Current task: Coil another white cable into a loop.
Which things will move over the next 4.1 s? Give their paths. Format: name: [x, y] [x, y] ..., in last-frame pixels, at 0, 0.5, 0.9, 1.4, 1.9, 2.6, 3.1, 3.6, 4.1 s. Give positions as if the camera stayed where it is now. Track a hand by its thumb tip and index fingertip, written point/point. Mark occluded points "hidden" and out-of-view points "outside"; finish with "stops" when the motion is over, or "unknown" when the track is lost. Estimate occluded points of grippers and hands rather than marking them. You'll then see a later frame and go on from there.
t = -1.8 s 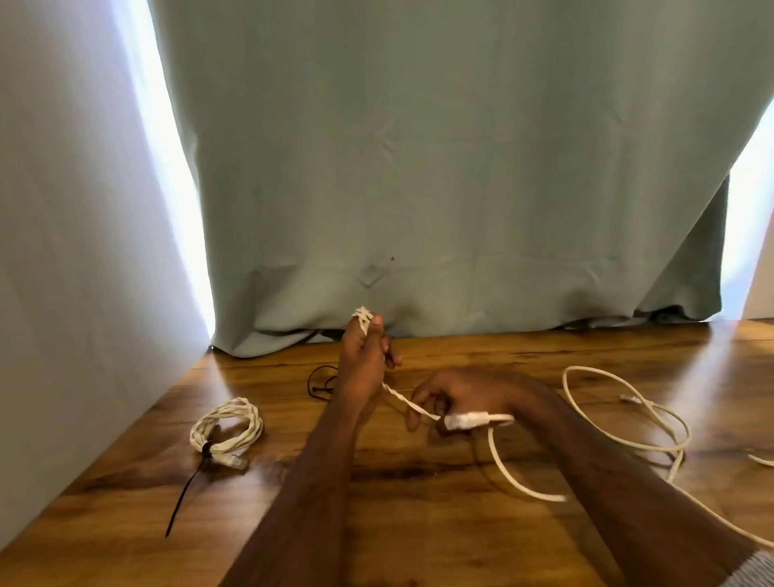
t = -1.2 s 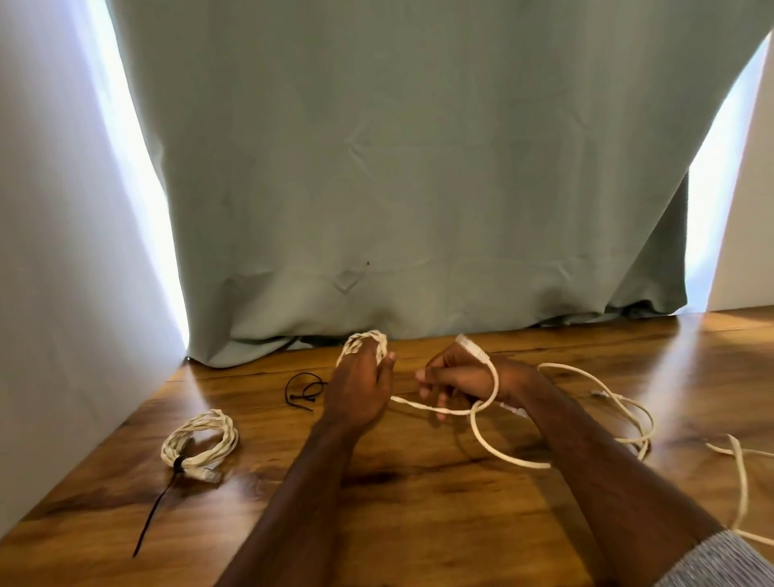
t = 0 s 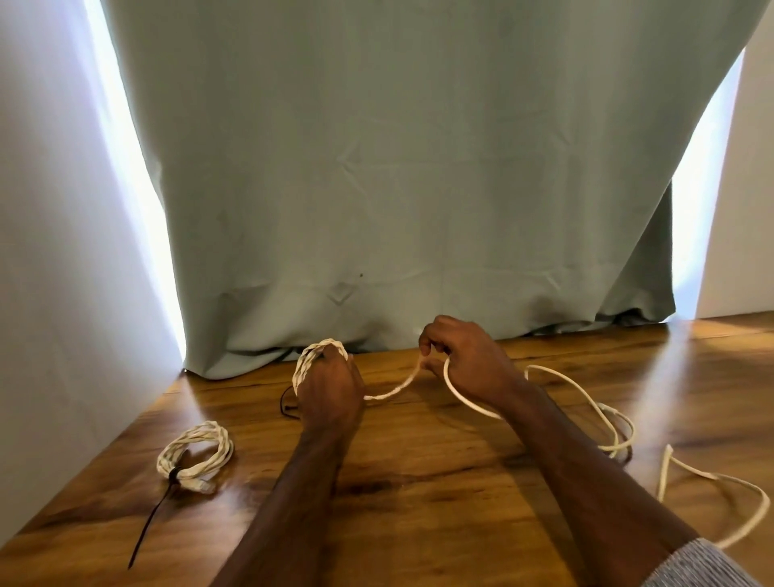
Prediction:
white twisted network cable: [324, 364] [358, 357] [386, 376] [417, 393] [400, 381] [381, 390] [385, 382] [387, 381] [377, 388]
left hand: [347, 355]/[340, 363] [361, 338]/[367, 361] [376, 346]/[380, 368] [408, 351]/[414, 377] [373, 340]/[378, 371] [368, 345]/[379, 382] [367, 350]/[381, 373] [369, 342]/[376, 371] [370, 353]/[378, 382]
right hand: [422, 370]/[423, 356] [438, 391]/[434, 354] [421, 356]/[428, 325] [416, 341]/[423, 351] [413, 347]/[397, 360] [380, 360]/[374, 360] [387, 349]/[390, 375] [385, 375]/[378, 367] [383, 369]/[376, 370]

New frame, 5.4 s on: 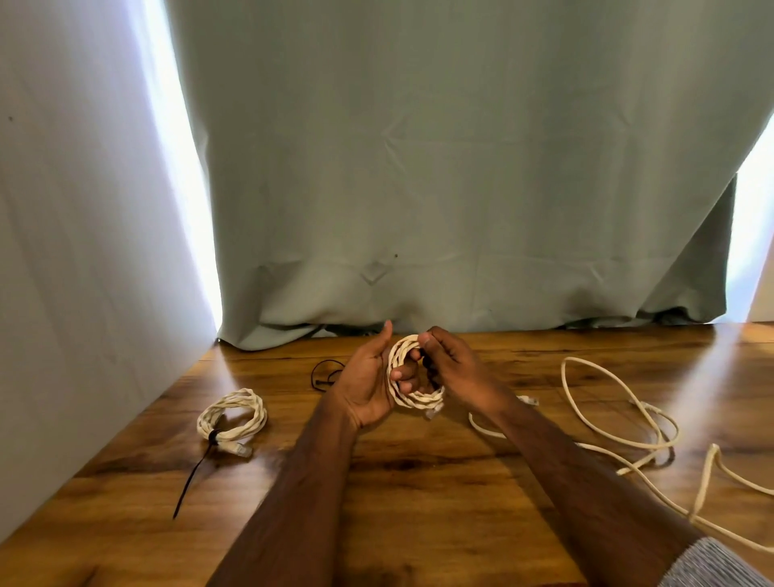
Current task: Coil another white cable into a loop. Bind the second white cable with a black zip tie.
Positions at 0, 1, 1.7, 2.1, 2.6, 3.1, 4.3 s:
white twisted network cable: [415, 373] [301, 371] [292, 373] [293, 372] [315, 371] [415, 390] [375, 368]
black zip tie: [328, 374] [328, 374] [324, 382] [325, 381] [353, 318] [412, 325] [367, 334]
left hand: [395, 325]/[421, 360] [270, 350]/[283, 355] [257, 353]/[277, 357] [260, 355]/[277, 358] [290, 342]/[301, 342] [412, 339]/[424, 349] [357, 332]/[361, 333]
right hand: [419, 335]/[417, 355] [357, 367]/[346, 370] [335, 381]/[338, 381] [343, 375]/[340, 380] [370, 330]/[363, 337] [421, 332]/[414, 336] [398, 362]/[394, 369]

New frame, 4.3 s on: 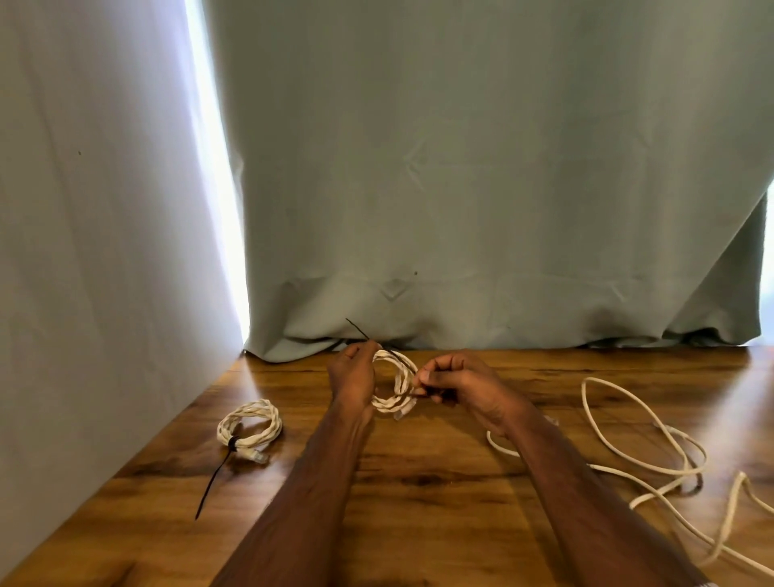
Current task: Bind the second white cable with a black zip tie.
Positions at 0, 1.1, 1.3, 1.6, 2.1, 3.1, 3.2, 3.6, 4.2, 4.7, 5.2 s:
white twisted network cable: [394, 382] [415, 388] [397, 375] [404, 369] [414, 363] [439, 397] [437, 396] [428, 394] [439, 399] [425, 417] [439, 399]
black zip tie: [387, 350] [434, 338] [383, 377] [385, 375] [379, 376] [445, 352] [453, 346] [429, 343] [438, 347] [410, 379] [445, 340]
left hand: [377, 347]/[381, 348] [415, 343]/[411, 354] [365, 328]/[381, 361] [373, 341]/[385, 355] [402, 346]/[410, 361] [433, 370]/[444, 375] [432, 368]/[441, 373] [420, 360]/[427, 371] [430, 362]/[434, 376] [412, 370]/[423, 374] [431, 353]/[439, 356]
right hand: [417, 377]/[412, 384] [434, 333]/[429, 335] [414, 370]/[410, 378] [412, 385]/[408, 397] [416, 367]/[405, 373] [468, 309]/[468, 309] [484, 305]/[485, 304] [449, 317]/[452, 310] [446, 328]/[443, 331] [410, 379]/[405, 365] [440, 336]/[441, 348]

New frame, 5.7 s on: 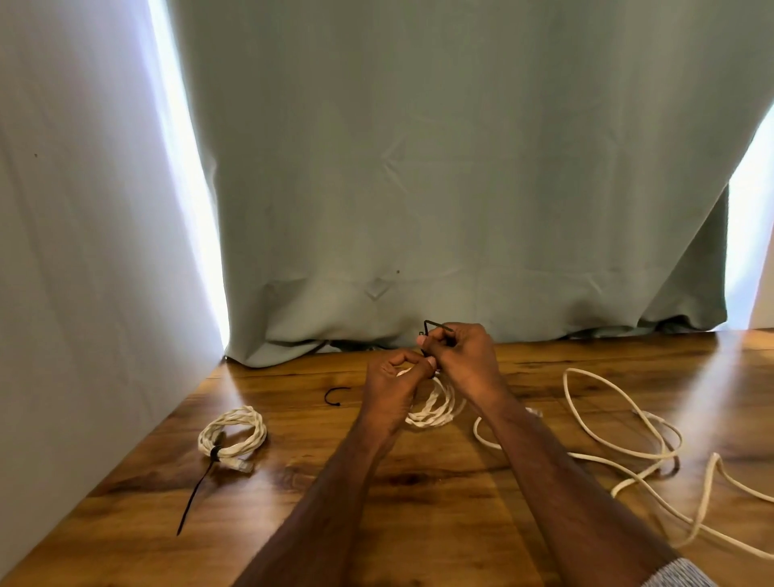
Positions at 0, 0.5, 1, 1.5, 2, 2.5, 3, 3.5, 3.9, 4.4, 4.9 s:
white twisted network cable: [433, 402] [424, 387] [430, 385] [437, 404] [401, 413] [393, 396] [398, 393] [413, 394] [414, 395] [425, 406] [437, 409]
black zip tie: [427, 330] [426, 337] [433, 334] [428, 351] [388, 388] [387, 385] [392, 382] [408, 375] [406, 372] [419, 377] [436, 376]
left hand: [432, 362]/[434, 366] [407, 351]/[408, 358] [415, 351]/[420, 354] [421, 366]/[420, 376] [390, 370]/[393, 372] [387, 366]/[390, 365] [387, 362]/[392, 363] [404, 361]/[412, 360] [403, 359]/[413, 359] [419, 366]/[429, 366] [435, 372]/[446, 375]
right hand: [417, 337]/[423, 347] [422, 328]/[425, 342] [436, 316]/[435, 328] [425, 323]/[427, 337] [388, 386]/[380, 379] [385, 394]/[380, 387] [390, 382]/[401, 358] [408, 383]/[401, 381] [404, 382]/[402, 376] [419, 373]/[412, 373] [438, 372]/[433, 361]

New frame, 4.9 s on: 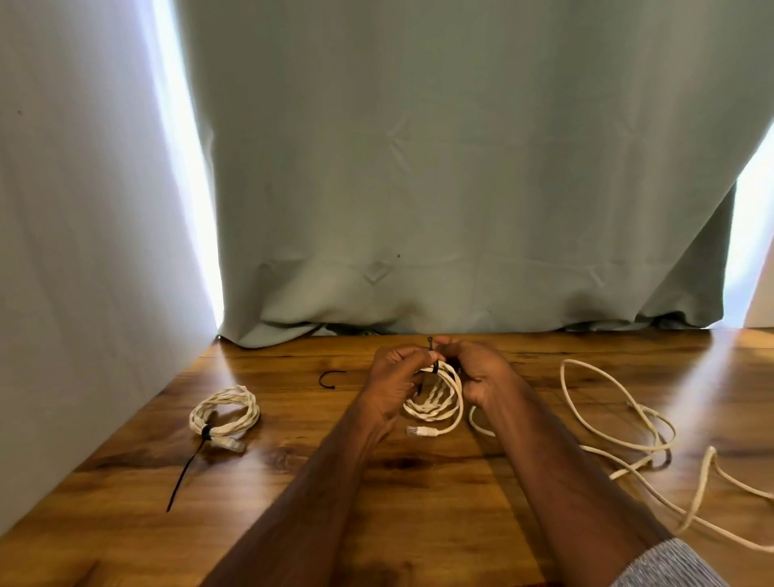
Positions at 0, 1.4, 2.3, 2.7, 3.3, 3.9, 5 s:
white twisted network cable: [434, 395] [408, 390] [399, 391] [397, 391] [402, 386] [413, 391] [426, 399]
black zip tie: [434, 362] [388, 353] [392, 364] [392, 366] [396, 359] [410, 359] [429, 346]
left hand: [434, 358]/[445, 361] [389, 349]/[398, 353] [395, 346]/[401, 349] [390, 350]/[396, 352] [393, 349]/[396, 356] [405, 349]/[414, 358] [424, 346]/[431, 354]
right hand: [435, 358]/[432, 347] [389, 357]/[385, 349] [400, 381]/[388, 381] [399, 384]/[384, 385] [404, 371]/[392, 372] [414, 357]/[405, 355] [427, 334]/[424, 334]

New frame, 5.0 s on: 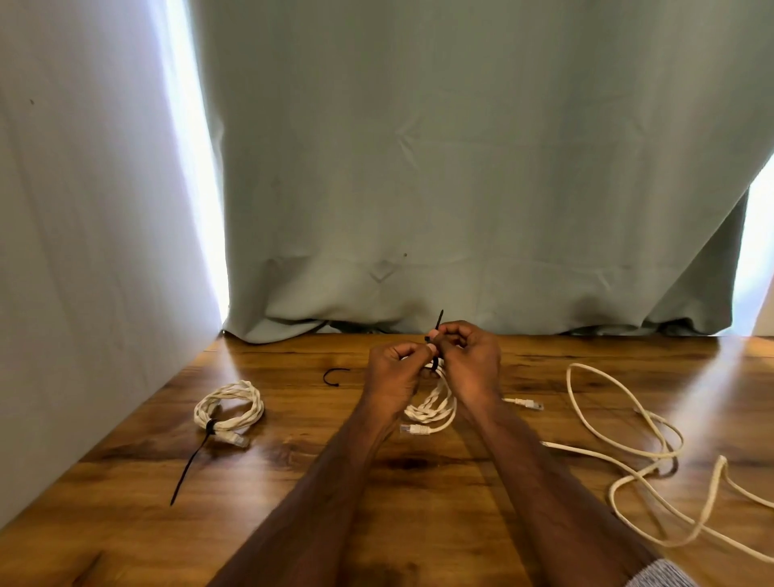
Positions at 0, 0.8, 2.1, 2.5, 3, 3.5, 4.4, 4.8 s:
left hand: [430, 347]/[437, 355] [443, 352]/[449, 356] [428, 343]/[437, 347] [429, 344]/[437, 347] [429, 346]/[435, 352] [427, 347]/[419, 336] [437, 357]/[443, 363] [439, 363]/[443, 371]
right hand: [433, 334]/[431, 334] [441, 334]/[438, 333] [440, 338]/[436, 330] [437, 339]/[434, 330] [431, 339]/[425, 328] [427, 332]/[427, 328] [461, 310]/[458, 314] [456, 314]/[453, 316]

